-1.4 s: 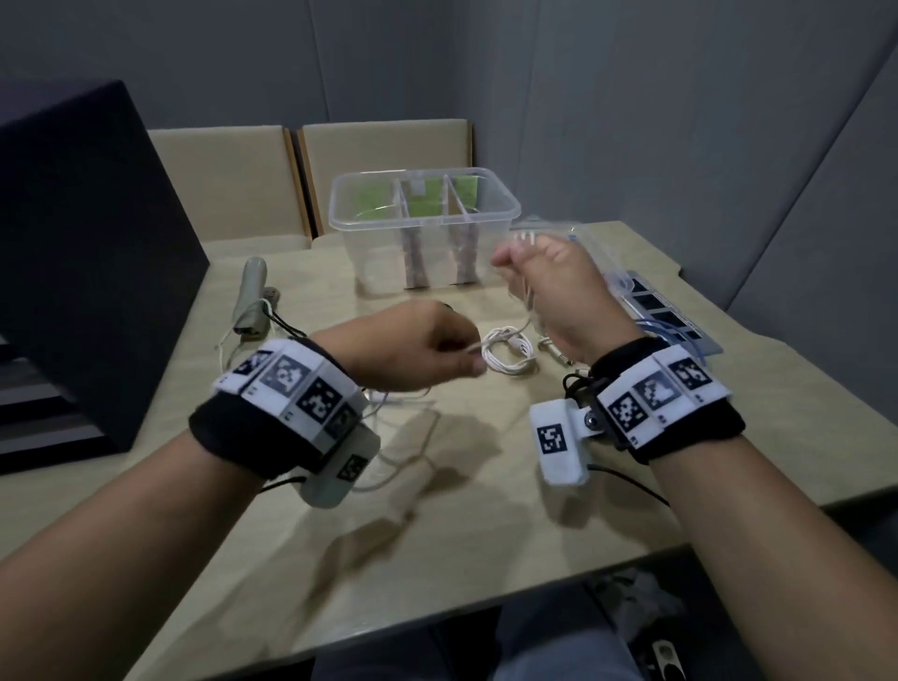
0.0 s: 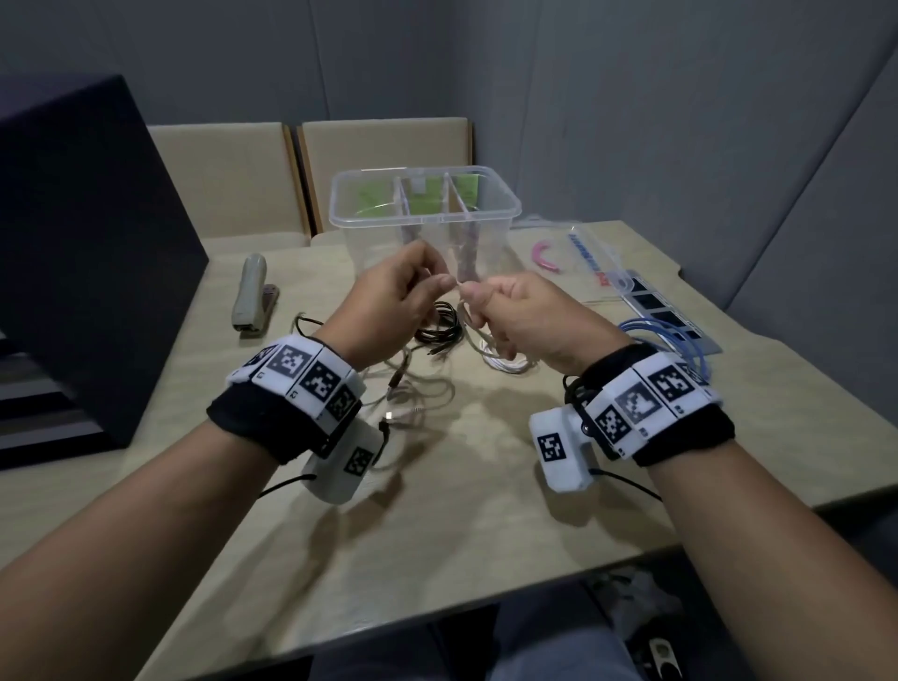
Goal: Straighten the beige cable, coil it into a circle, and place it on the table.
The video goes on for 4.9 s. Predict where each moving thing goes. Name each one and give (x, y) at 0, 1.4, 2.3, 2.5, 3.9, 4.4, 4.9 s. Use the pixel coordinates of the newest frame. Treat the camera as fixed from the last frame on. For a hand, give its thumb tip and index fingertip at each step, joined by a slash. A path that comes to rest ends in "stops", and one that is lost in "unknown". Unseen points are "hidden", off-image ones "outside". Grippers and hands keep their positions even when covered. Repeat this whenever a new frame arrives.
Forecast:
beige cable: (466, 306) (488, 307) (510, 292) (508, 308) (493, 288) (498, 279) (515, 287)
left hand: (453, 275)/(447, 282) (480, 238)/(495, 297) (472, 301)/(471, 293) (452, 318)/(457, 314) (476, 255)/(489, 273) (501, 324)/(501, 316) (495, 342)/(494, 324)
right hand: (461, 276)/(476, 320) (491, 299)/(480, 305) (528, 282)/(519, 294) (524, 290)/(515, 304) (507, 278)/(494, 287) (515, 265)/(511, 277) (531, 272)/(530, 294)

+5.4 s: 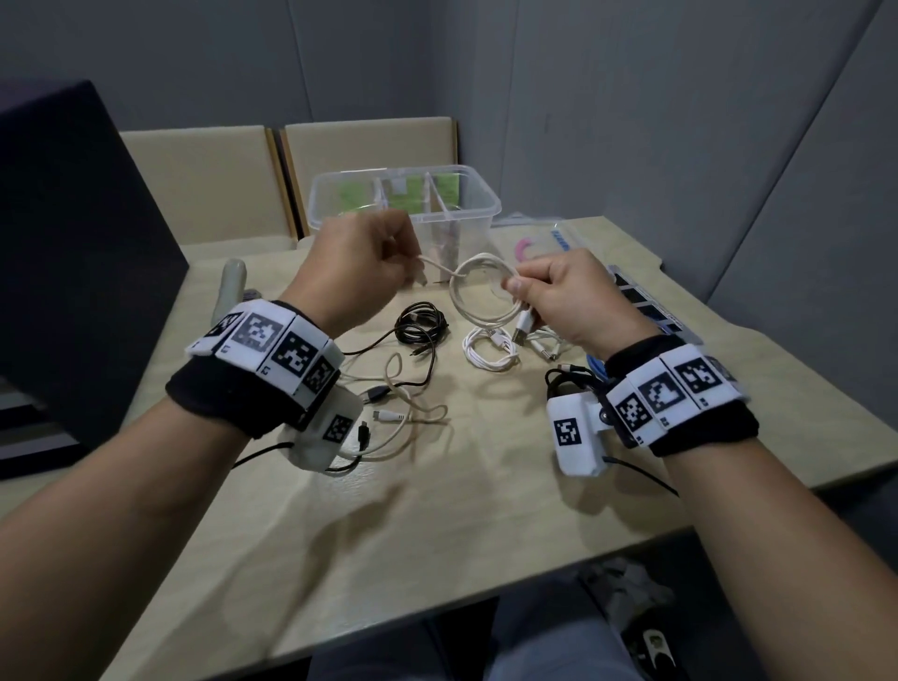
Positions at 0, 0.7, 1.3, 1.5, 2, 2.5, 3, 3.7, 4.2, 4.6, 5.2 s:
beige cable: (484, 289) (482, 261) (479, 259) (480, 268) (474, 268) (473, 255) (482, 248) (472, 246) (463, 254) (459, 277) (468, 276)
left hand: (416, 262)/(418, 261) (469, 280)/(474, 276) (459, 254)/(467, 281) (457, 240)/(460, 294) (456, 249)/(459, 296) (448, 231)/(449, 277) (458, 232)/(464, 276) (438, 223)/(451, 260) (433, 223)/(442, 261) (442, 281)/(456, 284) (458, 310)/(439, 304)
right hand: (507, 281)/(505, 299) (497, 256)/(487, 256) (498, 255)/(497, 256) (492, 273)/(488, 271) (510, 264)/(499, 247) (496, 255)/(520, 230) (496, 254)/(493, 254) (507, 268)/(481, 256) (483, 272)/(473, 279) (475, 283)/(464, 272) (488, 266)/(486, 274)

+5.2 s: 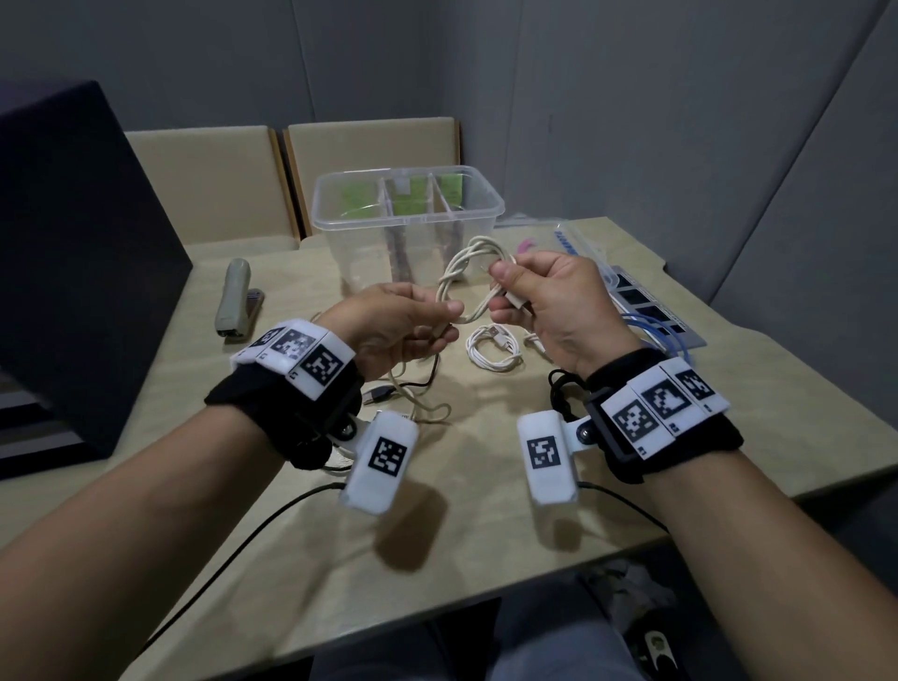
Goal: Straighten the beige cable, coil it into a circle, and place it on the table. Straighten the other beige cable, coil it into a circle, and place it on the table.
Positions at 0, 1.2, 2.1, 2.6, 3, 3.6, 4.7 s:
beige cable: (474, 277) (489, 398) (474, 413) stops
beige cable: (413, 402) (394, 430) (364, 400) (340, 295) (412, 366) (388, 256) (423, 281)
left hand: (462, 310)/(443, 304) (395, 455)/(396, 425) (385, 319)/(405, 318) (347, 249)/(351, 261) (423, 354)/(432, 360) (388, 214)/(394, 218) (424, 253)/(420, 260)
right hand: (493, 267)/(490, 274) (500, 378)/(502, 379) (446, 413)/(423, 395) (472, 289)/(463, 308) (500, 219)/(485, 225) (453, 258)/(442, 311) (462, 261)/(483, 309)

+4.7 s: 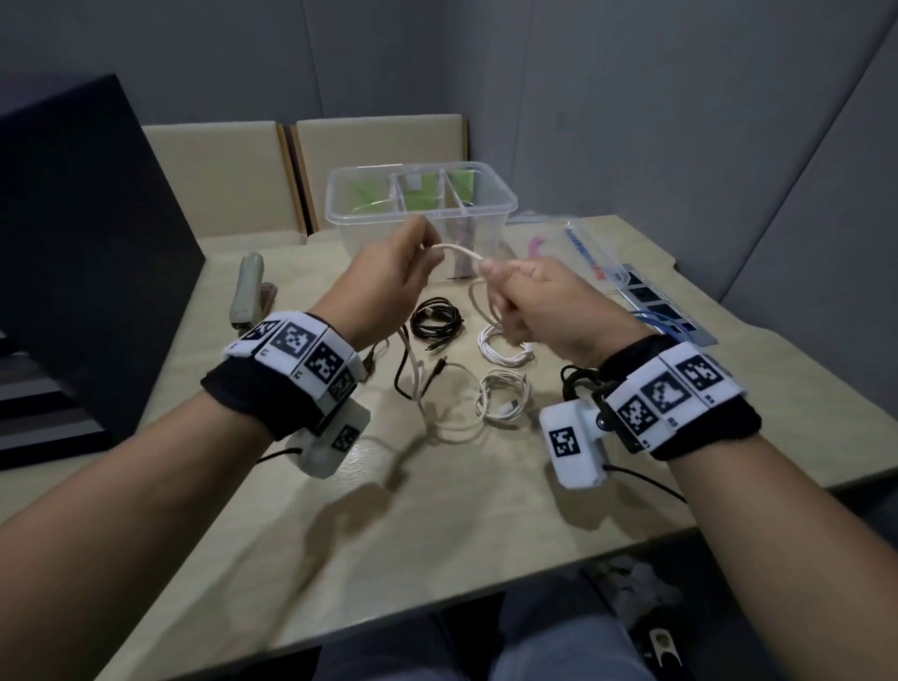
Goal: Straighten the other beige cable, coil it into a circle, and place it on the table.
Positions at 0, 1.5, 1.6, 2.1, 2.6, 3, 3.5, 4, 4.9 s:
beige cable: (446, 274) (484, 222) (473, 221) (484, 311) (476, 278) (492, 260) (529, 296) (487, 277) (493, 282)
left hand: (442, 247)/(438, 255) (390, 285)/(380, 264) (423, 249)/(399, 199) (468, 323)/(475, 331) (464, 264)/(465, 269) (455, 268)/(469, 280) (480, 340)/(481, 354) (461, 221)/(480, 271) (487, 210)/(495, 281)
right hand: (481, 256)/(501, 304) (528, 216)/(516, 244) (514, 221)/(506, 251) (548, 188)/(531, 212) (507, 260)/(502, 288) (520, 205)/(527, 255) (542, 209)/(520, 229) (501, 214)/(510, 262) (505, 264)/(495, 275)

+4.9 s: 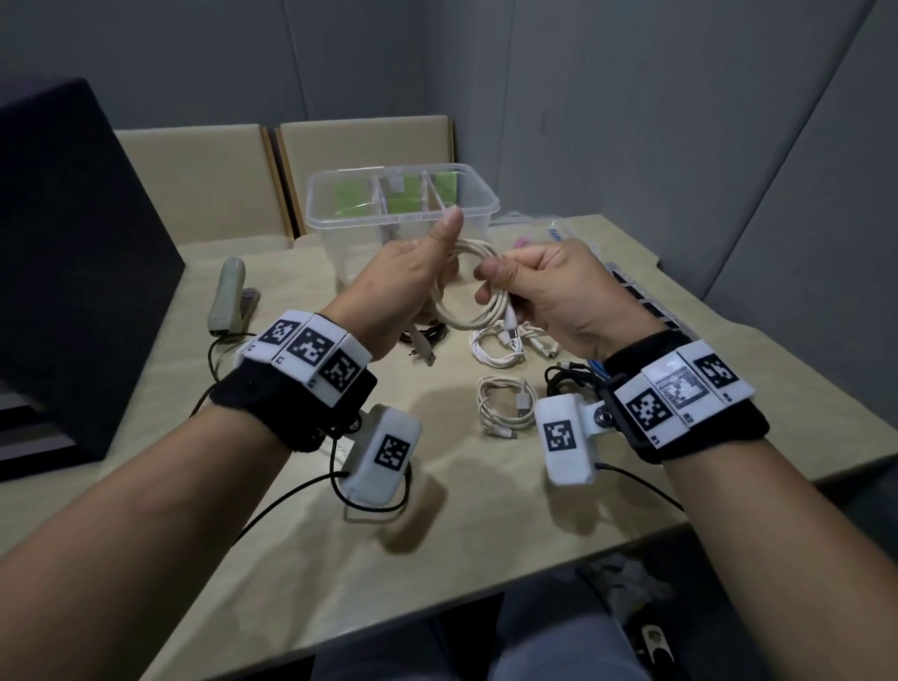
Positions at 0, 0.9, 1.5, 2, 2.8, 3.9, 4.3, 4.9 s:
beige cable: (470, 285) (484, 284) (488, 272) (491, 290) (492, 303) (497, 271) (495, 270) (477, 284)
left hand: (462, 213)/(472, 285) (444, 252)/(448, 256) (478, 267)/(481, 284) (482, 323)/(471, 316) (468, 334)/(474, 316) (457, 287)/(460, 276) (469, 286)/(480, 272) (476, 303)/(487, 309)
right hand: (481, 267)/(472, 278) (501, 268)/(490, 280) (507, 256)/(498, 274) (506, 260)/(502, 285) (510, 286)/(503, 309) (517, 263)/(510, 259) (514, 263)/(508, 262) (498, 274)/(491, 267)

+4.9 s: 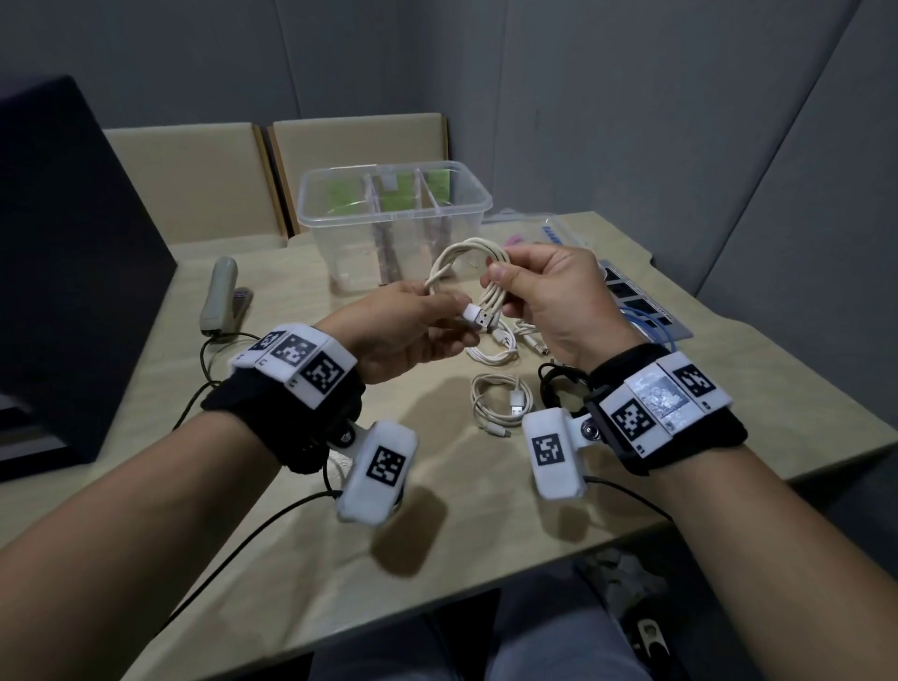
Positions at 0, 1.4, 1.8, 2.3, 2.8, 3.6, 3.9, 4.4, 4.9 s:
beige cable: (469, 281) (462, 307) (474, 324) (480, 296) (452, 319) (470, 308) (475, 306) (472, 296) (471, 286)
left hand: (468, 300)/(479, 306) (467, 337)/(457, 333) (484, 356)/(480, 358) (454, 262)/(468, 302) (440, 270)/(441, 313) (456, 264)/(457, 300) (463, 270)/(462, 311) (449, 255)/(462, 287) (446, 243)/(457, 278)
right hand: (489, 271)/(483, 264) (478, 297)/(468, 294) (477, 305)/(473, 307) (495, 282)/(485, 291) (503, 296)/(503, 300) (499, 314)/(506, 313) (497, 289)/(505, 285) (483, 295)/(505, 274) (493, 258)/(478, 292)

